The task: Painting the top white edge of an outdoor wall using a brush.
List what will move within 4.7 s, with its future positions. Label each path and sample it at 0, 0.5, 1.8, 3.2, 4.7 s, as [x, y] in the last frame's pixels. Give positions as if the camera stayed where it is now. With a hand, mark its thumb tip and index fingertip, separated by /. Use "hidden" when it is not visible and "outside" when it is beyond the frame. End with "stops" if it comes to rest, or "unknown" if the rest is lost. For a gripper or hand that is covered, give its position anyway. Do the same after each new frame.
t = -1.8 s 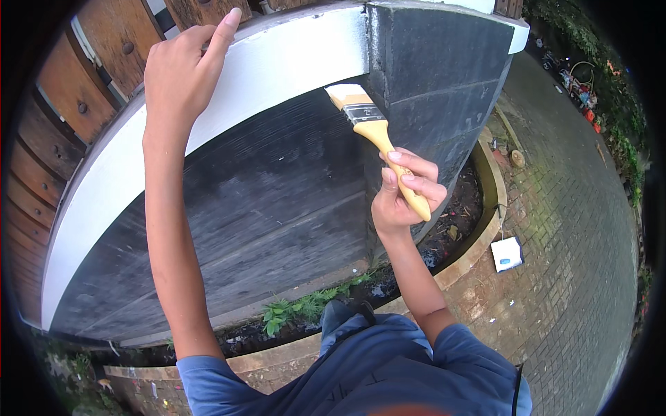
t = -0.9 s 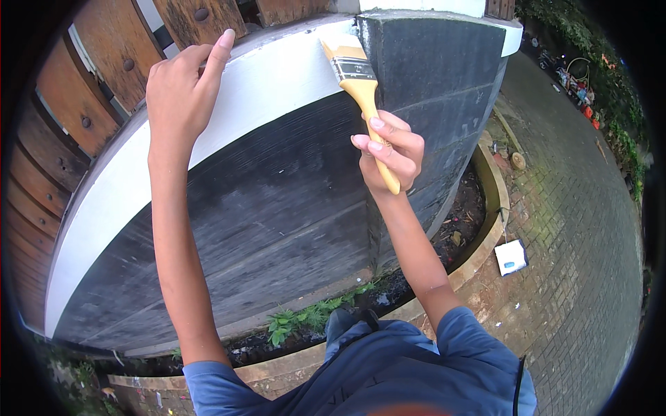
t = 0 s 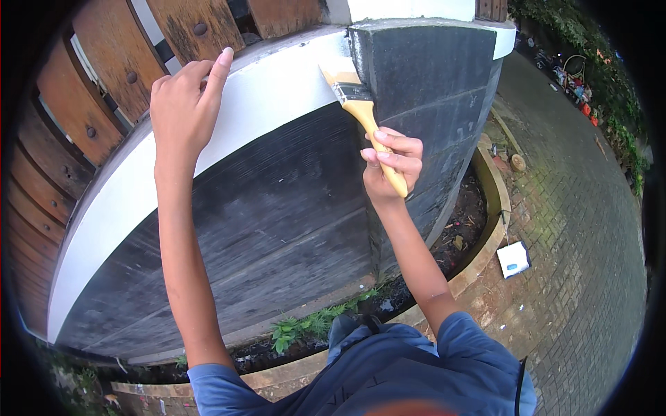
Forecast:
paintbrush with yellow wooden handle: [368, 122] [364, 113] [377, 147] [368, 69] [371, 74]
right hand: [352, 150]/[378, 151] [347, 147]/[373, 149] [365, 175]/[394, 177] [370, 61]/[377, 48] [366, 107]/[387, 92]

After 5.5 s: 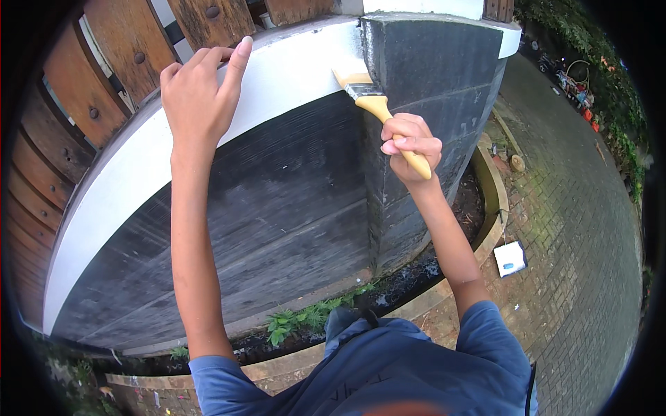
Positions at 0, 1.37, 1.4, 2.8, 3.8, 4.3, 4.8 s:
paintbrush with yellow wooden handle: [382, 113] [387, 89] [385, 85] [387, 124] [389, 107] [408, 51] [382, 76]
left hand: [251, 50]/[230, 56] [250, 52]/[227, 55] [250, 52]/[227, 55] [255, 59]/[232, 58] [260, 60]/[233, 56] stops
right hand: [371, 139]/[398, 138] [372, 117]/[397, 104] [370, 113]/[396, 100] [369, 152]/[406, 153] [383, 122]/[405, 125] [452, 49]/[447, 52] [417, 80]/[415, 101]

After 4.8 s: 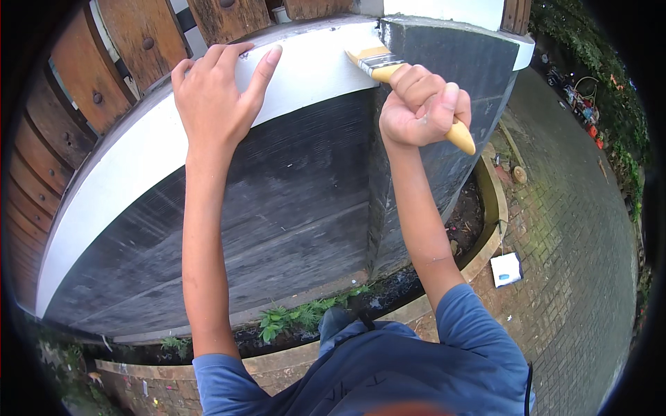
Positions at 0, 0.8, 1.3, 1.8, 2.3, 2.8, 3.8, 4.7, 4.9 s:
paintbrush with yellow wooden handle: [399, 81] [392, 122] [421, 25] outside outside outside outside [439, 24] [421, 85]
left hand: [273, 59]/[247, 50] [282, 63]/[244, 48] [352, 134]/[340, 110] [427, 117]/[380, 80] [423, 120]/[383, 73] [415, 110]/[375, 51] [407, 93]/[376, 41] [396, 159]/[378, 114] [371, 202]/[359, 174]
right hand: [434, 88]/[430, 109] [416, 127]/[412, 148] [506, 1]/outside unknown

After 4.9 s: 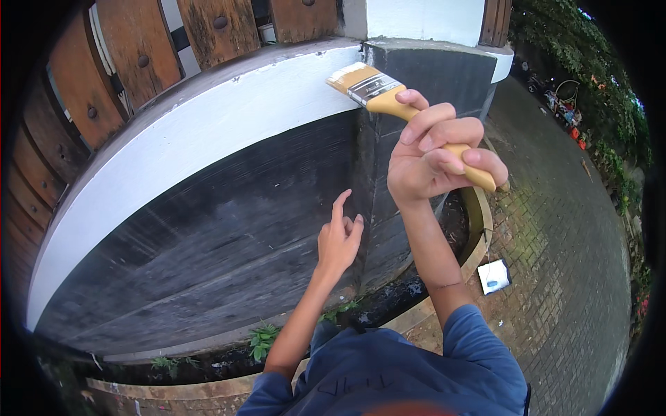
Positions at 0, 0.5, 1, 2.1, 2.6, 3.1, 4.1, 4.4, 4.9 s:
paintbrush with yellow wooden handle: [403, 109] [385, 119] [369, 128] [352, 134] [355, 147] [358, 161] [351, 117] [349, 125] [352, 143]
left hand: [358, 220]/[344, 192] [288, 300]/[276, 289] [293, 305]/[281, 296] [295, 313]/[284, 306] [296, 316]/[285, 309] [298, 314]/[288, 308] [296, 316]/[286, 310] stops
right hand: [453, 160]/[470, 147] [402, 157]/[421, 158] [352, 171]/[388, 175] [324, 164]/[360, 169] [331, 172]/[362, 181] [341, 190]/[365, 196] [321, 146]/[347, 151] [321, 150]/[346, 157] [326, 164]/[349, 172]

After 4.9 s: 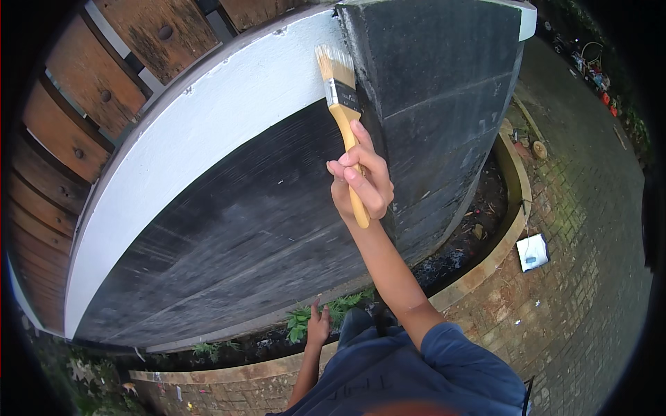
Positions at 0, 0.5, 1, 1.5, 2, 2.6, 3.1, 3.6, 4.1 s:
paintbrush with yellow wooden handle: [348, 129] [350, 143] [345, 165] [342, 112] [358, 157] [263, 276] [204, 323] [178, 352] [171, 358]
left hand: [326, 307]/[317, 300] [328, 306]/[318, 299] [327, 310]/[318, 305] [323, 305]/[313, 300] [325, 300]/[315, 295] [285, 339]/[278, 338] [268, 375]/[267, 375] outside outside
right hand: [322, 158]/[346, 167] [329, 169]/[355, 176] [351, 199]/[365, 205] [331, 142]/[355, 150] [350, 185]/[372, 192] [273, 267]/[274, 261] [204, 313]/[204, 308] [169, 341]/[170, 337] [162, 349]/[164, 347]

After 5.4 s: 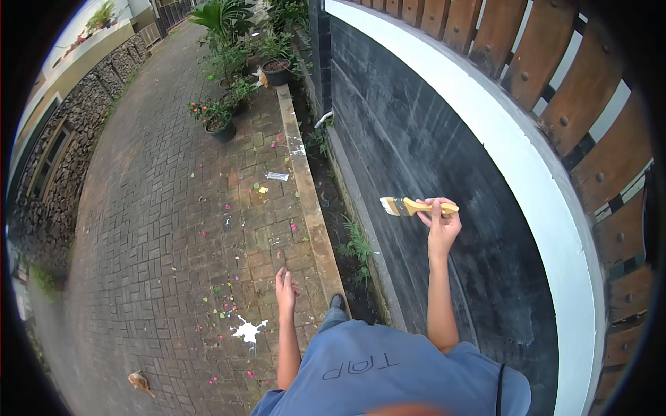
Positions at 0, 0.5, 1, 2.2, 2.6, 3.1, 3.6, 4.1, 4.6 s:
paintbrush with yellow wooden handle: [418, 207] [380, 165] [365, 102] [340, 46] [336, 37] [326, 37] [318, 9] [314, 18] [311, 21]
left hand: [286, 273]/[281, 268] [261, 254]/[258, 253] [261, 170]/[259, 171] [262, 109]/[263, 112] [256, 91]/[256, 95] [255, 79]/[256, 83] [293, 34]/[296, 38] [307, 17]/[312, 21] [305, 18]/[308, 20]
right hand: [435, 202]/[433, 200] [391, 156]/[391, 157] [373, 93]/[373, 94] [348, 37]/[351, 40] [341, 33]/[345, 32] [331, 32]/[333, 32] [313, 14]/[313, 11] [298, 24]/[298, 21] [306, 23]/[311, 25]

